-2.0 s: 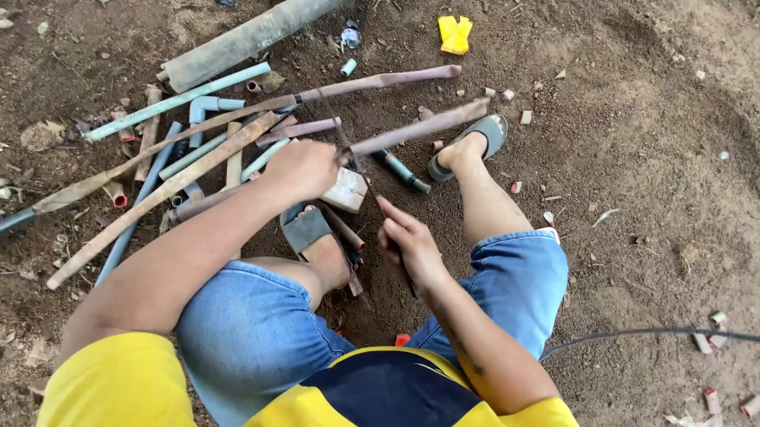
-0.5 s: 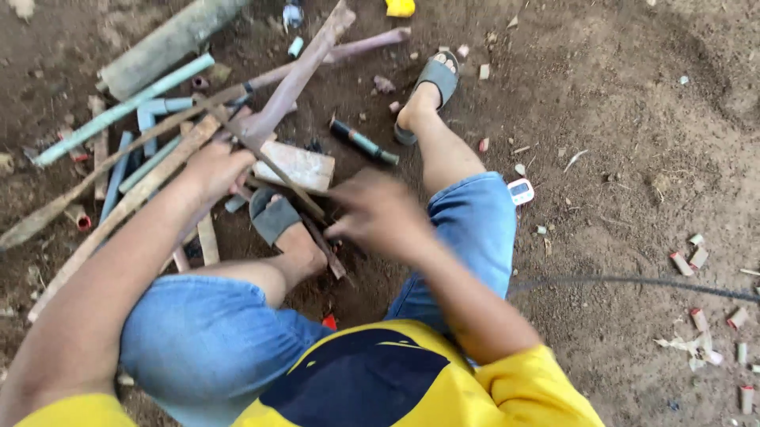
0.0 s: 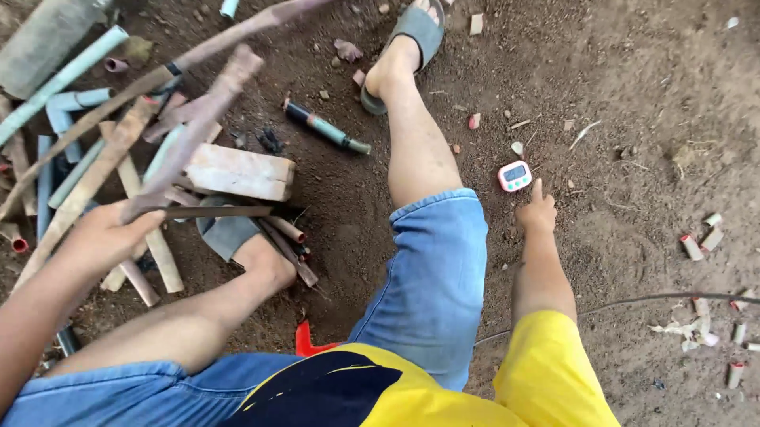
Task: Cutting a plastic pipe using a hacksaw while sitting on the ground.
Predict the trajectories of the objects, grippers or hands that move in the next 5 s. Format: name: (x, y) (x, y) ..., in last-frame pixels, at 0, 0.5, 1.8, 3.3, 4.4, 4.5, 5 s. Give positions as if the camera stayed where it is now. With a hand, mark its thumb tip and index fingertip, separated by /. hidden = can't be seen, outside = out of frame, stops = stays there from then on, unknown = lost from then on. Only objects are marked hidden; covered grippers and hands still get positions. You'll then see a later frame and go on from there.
mauve plastic pipe: (142, 204) (127, 211) (13, 134) (109, 173) (120, 173) (119, 174) (127, 184)
hacksaw blade with black handle: (214, 212) (221, 215) (284, 202) (189, 235) (207, 217) (202, 217) (215, 213)
left hand: (155, 217)/(156, 214) (142, 227)/(134, 226) (36, 170)/(57, 138) (92, 207)/(96, 217) (93, 201)/(137, 196) (91, 197)/(134, 202) (111, 209)/(127, 221)
right hand: (526, 215)/(543, 178) (410, 60)/(402, 44) (321, 278)/(322, 241) (259, 298)/(241, 264) (290, 291)/(271, 258) (287, 292)/(268, 260) (293, 290)/(277, 257)

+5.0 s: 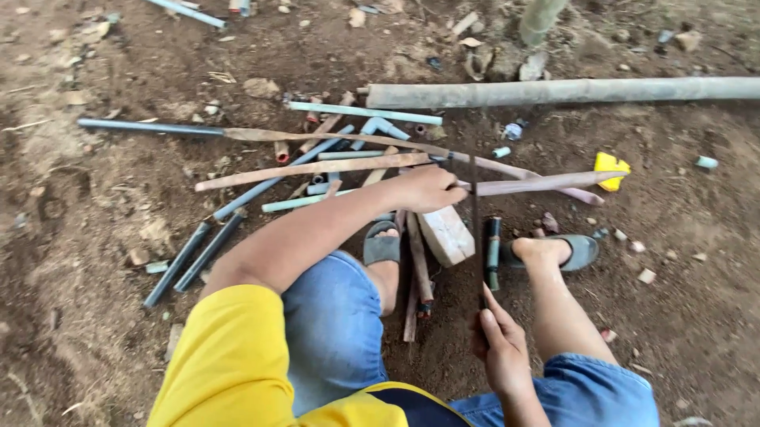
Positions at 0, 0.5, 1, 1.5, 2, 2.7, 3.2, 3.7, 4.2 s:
mauve plastic pipe: (475, 189) (487, 194) (475, 176) (463, 180) (457, 187) (446, 177) (449, 179) (453, 179) (473, 171)
left hand: (460, 193)/(440, 202) (470, 202)/(470, 197) (451, 189)/(439, 188) (445, 193)/(431, 195) (444, 196)/(426, 202) (435, 191)/(424, 202) (435, 191)/(424, 201) (448, 177)/(445, 199) (458, 179)/(457, 191)
right hand: (487, 315)/(483, 288) (491, 315)/(489, 290) (503, 312)/(498, 282) (500, 321)/(506, 280) (494, 329)/(493, 277) (486, 326)/(485, 278) (484, 326)/(485, 284) (491, 325)/(492, 283) (491, 331)/(494, 286)

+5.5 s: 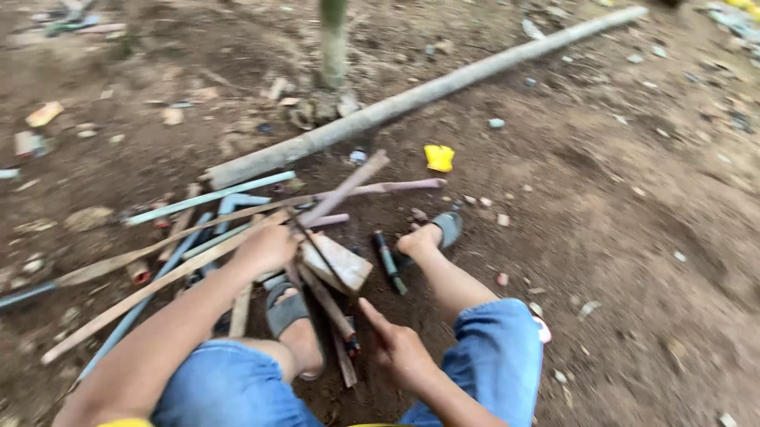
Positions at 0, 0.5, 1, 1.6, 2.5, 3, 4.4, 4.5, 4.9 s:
mauve plastic pipe: (303, 222) (301, 228) (303, 233) (315, 241) (309, 238) (311, 237) (314, 228) (316, 231) (321, 242)
left hand: (294, 239)/(283, 252) (294, 242)/(279, 257) (297, 247)/(286, 259) (308, 253)/(291, 265) (302, 248)/(284, 266) (304, 251)/(289, 264) (302, 243)/(291, 253) (306, 248)/(292, 258) (311, 251)/(291, 263)
right hand: (375, 343)/(361, 304) (380, 344)/(360, 303) (375, 341)/(359, 302) (368, 325)/(352, 289) (366, 327)/(349, 290) (365, 324)/(348, 287) (366, 322)/(354, 307) (366, 318)/(352, 302) (362, 310)/(350, 296)

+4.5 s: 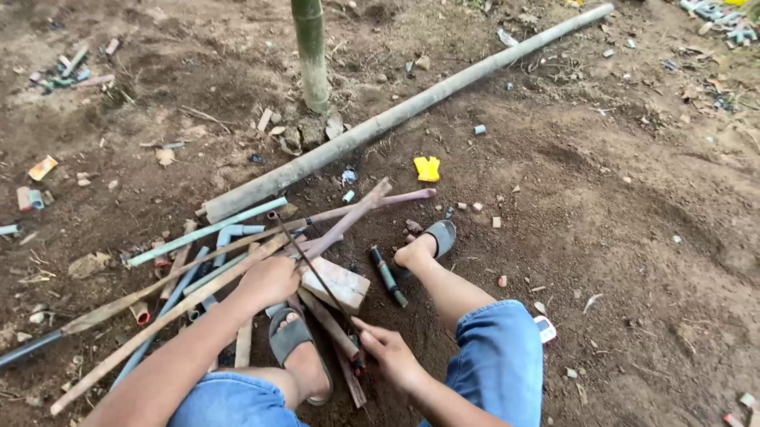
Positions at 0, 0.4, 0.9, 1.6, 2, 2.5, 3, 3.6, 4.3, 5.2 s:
mauve plastic pipe: (306, 256) (313, 266) (304, 261) (309, 259) (312, 261) stops
right hand: (364, 337)/(349, 323) (359, 329)/(346, 316) (357, 332)/(342, 319) (360, 324)/(348, 312) (363, 325)/(351, 312) (355, 320)/(343, 309) (361, 321)/(349, 310) (359, 317)/(346, 305) (352, 317)/(341, 305) (363, 325)/(351, 312)

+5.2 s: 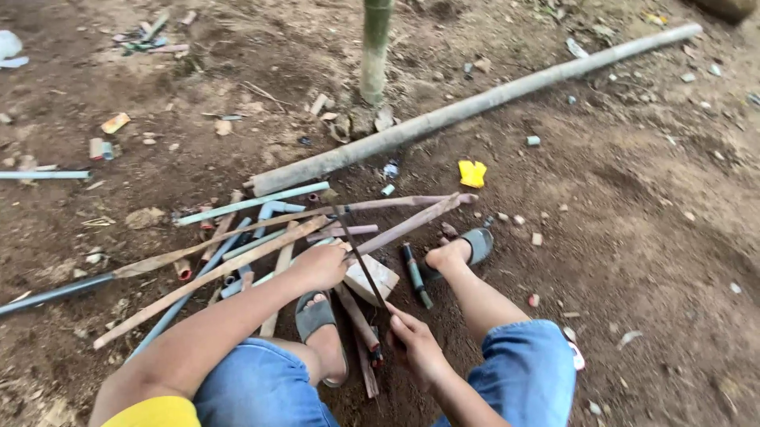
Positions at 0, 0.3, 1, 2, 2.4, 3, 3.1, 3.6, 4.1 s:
right hand: (395, 318)/(384, 304) (393, 320)/(382, 305) (393, 322)/(378, 324) (390, 326)/(382, 337) (393, 323)/(383, 333) (393, 320)/(379, 329) (392, 313)/(379, 324) (393, 321)/(377, 330) (399, 320)/(383, 328)

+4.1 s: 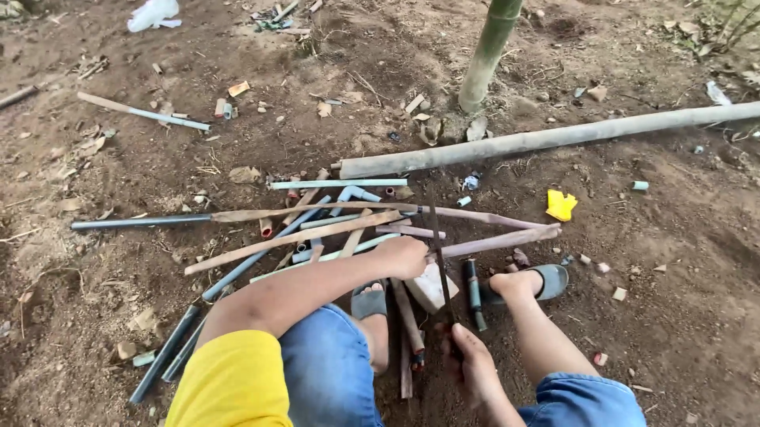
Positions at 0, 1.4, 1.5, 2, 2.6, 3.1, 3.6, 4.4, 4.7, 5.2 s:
mauve plastic pipe: (439, 253) (428, 248) (432, 254) (429, 248) (430, 247) (429, 246) (424, 249) (429, 240) (428, 248) (427, 246)
right hand: (458, 327)/(440, 331) (453, 327)/(435, 332) (452, 325)/(435, 329) (454, 329)/(437, 332) (451, 331)/(438, 340) (452, 332)/(437, 338) (453, 332)/(435, 339) (456, 322)/(438, 327) (451, 318)/(435, 323) (469, 326)/(471, 296)

